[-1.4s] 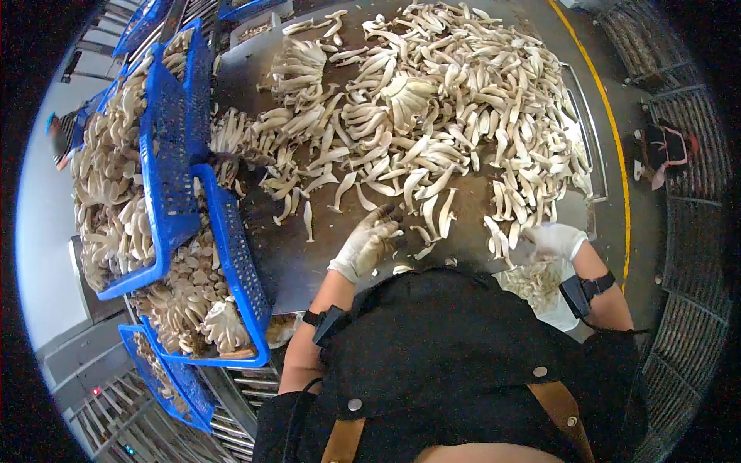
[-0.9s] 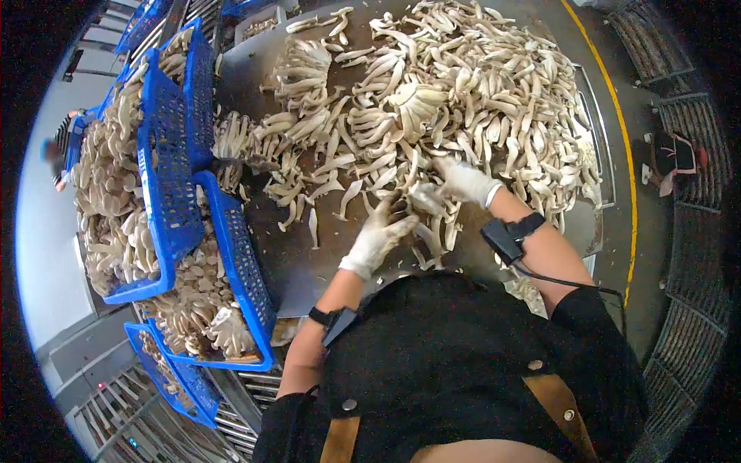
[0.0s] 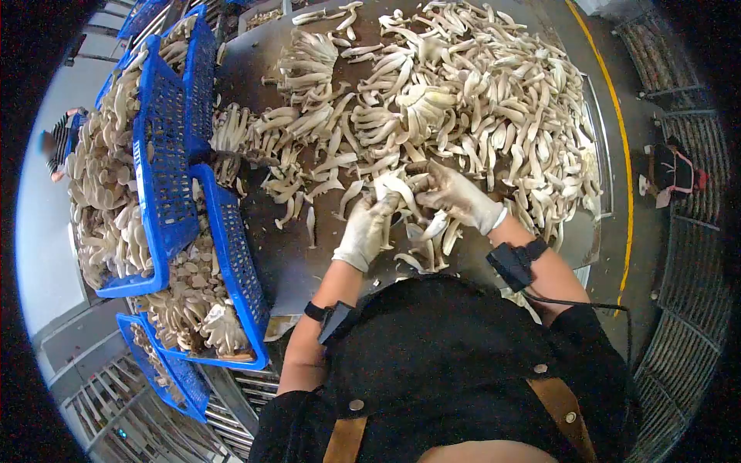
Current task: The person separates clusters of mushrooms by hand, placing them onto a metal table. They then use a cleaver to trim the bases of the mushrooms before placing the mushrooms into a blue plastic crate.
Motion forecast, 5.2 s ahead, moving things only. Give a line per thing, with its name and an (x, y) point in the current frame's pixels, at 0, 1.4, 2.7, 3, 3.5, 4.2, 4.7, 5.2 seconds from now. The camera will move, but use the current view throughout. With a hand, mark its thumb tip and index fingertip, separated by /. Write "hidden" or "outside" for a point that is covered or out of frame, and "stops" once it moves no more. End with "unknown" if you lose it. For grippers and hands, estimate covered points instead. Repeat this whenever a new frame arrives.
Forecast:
long-stemmed mushroom cluster: (375, 124) (359, 202) (368, 239) (360, 243) (319, 218) (318, 219) (324, 231) (333, 219)
left hand: (397, 197)/(399, 191) (353, 234)/(362, 210) (379, 278)/(382, 255) (379, 273)/(380, 248) (342, 240)/(353, 224) (339, 245)/(325, 216) (347, 250)/(351, 234) (331, 235)/(335, 221)
right hand: (418, 204)/(405, 170) (365, 242)/(368, 206) (404, 245)/(408, 211) (396, 266)/(389, 245) (394, 259)/(387, 237) (361, 224)/(377, 198) (363, 237)/(359, 215) (382, 219)/(385, 183)

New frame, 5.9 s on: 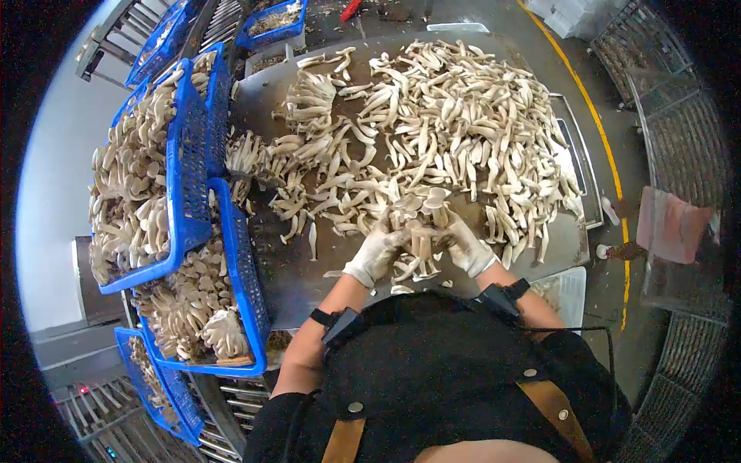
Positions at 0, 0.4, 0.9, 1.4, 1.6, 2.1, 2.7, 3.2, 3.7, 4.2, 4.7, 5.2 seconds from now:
large fan-shaped mushroom cluster: (419, 215) (405, 225) (412, 221) (425, 216) (420, 219) (384, 210) (405, 216) (396, 216) (406, 217) (386, 220) (401, 233) (427, 223)
left hand: (410, 228)/(404, 206) (389, 232)/(400, 218) (415, 234)/(416, 222) (416, 227)/(417, 208) (422, 226)/(413, 206) (403, 227)/(384, 205) (424, 238)/(396, 208) (418, 241)/(393, 206) (417, 244)/(388, 205) (399, 239)/(388, 211) (425, 243)/(415, 219) (423, 230)/(421, 215)
right hand: (425, 232)/(419, 207) (459, 203)/(449, 201) (455, 235)/(449, 214) (451, 239)/(439, 209) (444, 252)/(434, 228) (440, 229)/(426, 211) (424, 230)/(422, 211) (432, 231)/(423, 209) (429, 236)/(419, 208) (437, 231)/(429, 203) (437, 226)/(433, 208) (433, 217)/(427, 207)

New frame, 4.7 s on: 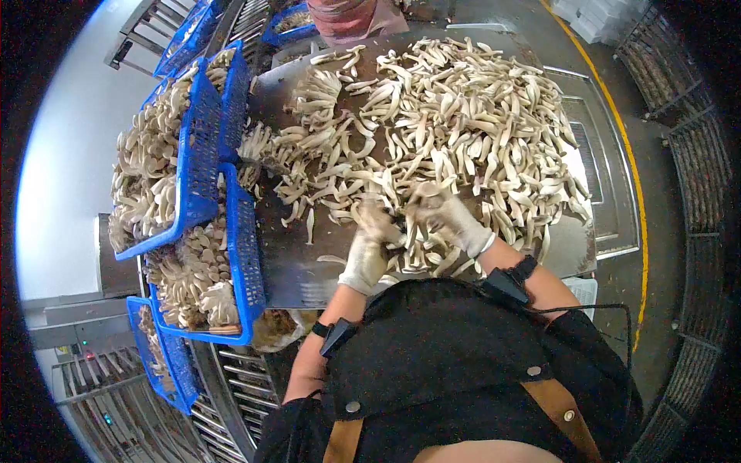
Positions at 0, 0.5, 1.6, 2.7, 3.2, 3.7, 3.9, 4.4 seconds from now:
large fan-shaped mushroom cluster: (377, 218) (405, 209) hidden hidden hidden hidden hidden hidden
left hand: (397, 228)/(392, 206) (397, 216)/(401, 202) (393, 207)/(391, 197) (411, 222)/(414, 217) (396, 212)/(394, 200) (413, 212)/(409, 188) (404, 218)/(404, 196) (378, 275)/(363, 238)
right hand: (410, 212)/(409, 195) (408, 203)/(404, 194) (409, 200)/(404, 186) (461, 241)/(459, 230) (431, 165)/(434, 151) (425, 209)/(420, 192) (420, 215)/(418, 190) (412, 293)/(399, 273)

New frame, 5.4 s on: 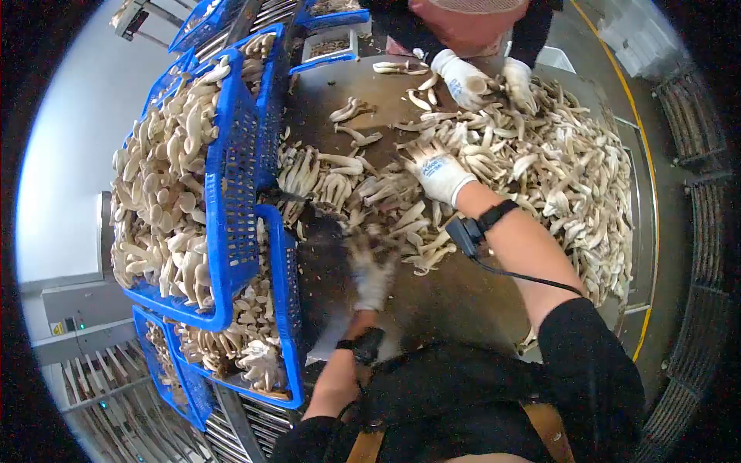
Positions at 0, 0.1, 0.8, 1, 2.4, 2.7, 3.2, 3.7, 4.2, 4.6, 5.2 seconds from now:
pale mushroom cluster: (388, 188) (390, 192) (427, 300) (426, 318) hidden hidden hidden hidden hidden hidden hidden
brown-capped mushroom cluster: hidden hidden (383, 189) (383, 189) (383, 189) (383, 189) (383, 189) (383, 189) (383, 189) (384, 191) (428, 242)
left hand: (392, 254)/(361, 234) (415, 259)/(388, 234) (421, 315)/(432, 291) (397, 331)/(421, 311) (341, 260)/(343, 254) (335, 248)/(339, 246) (356, 267)/(363, 254) (428, 313)/(412, 276) (360, 224)/(348, 212) (368, 236)/(358, 212) (427, 282)/(421, 251)
right hand: (423, 172)/(409, 159) (426, 184)/(417, 170) (454, 307)/(454, 300) (451, 312)/(443, 300) (427, 265)/(426, 250) (460, 257)/(461, 240) (554, 357)/(557, 340) (467, 247)/(465, 231) (459, 281)/(454, 274) (409, 210)/(398, 184) (429, 266)/(433, 251)

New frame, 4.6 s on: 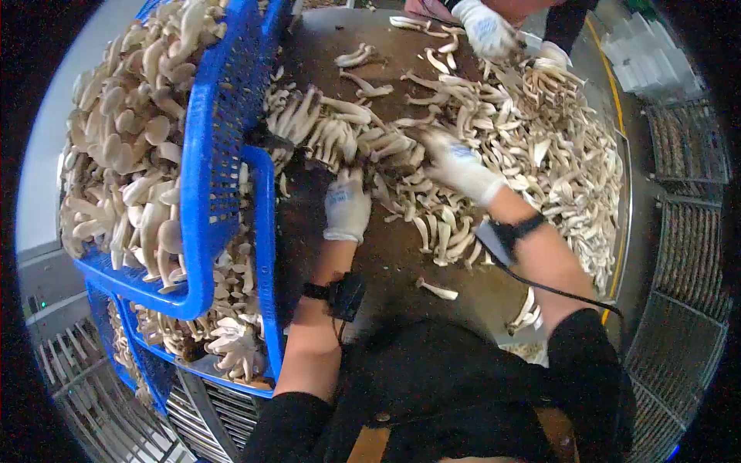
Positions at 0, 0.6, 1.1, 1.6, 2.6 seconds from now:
brown-capped mushroom cluster: (391, 148) (439, 211) (430, 252) (428, 264) (431, 263)
left hand: (367, 197)/(358, 168) (452, 254)/(442, 219) (419, 296)/(430, 265) (430, 328)/(432, 295) (418, 268)/(412, 243)
right hand: (428, 172)/(420, 141) (447, 237)/(451, 221) (442, 297)/(443, 264) (441, 316)/(441, 277) (450, 270)/(449, 247)

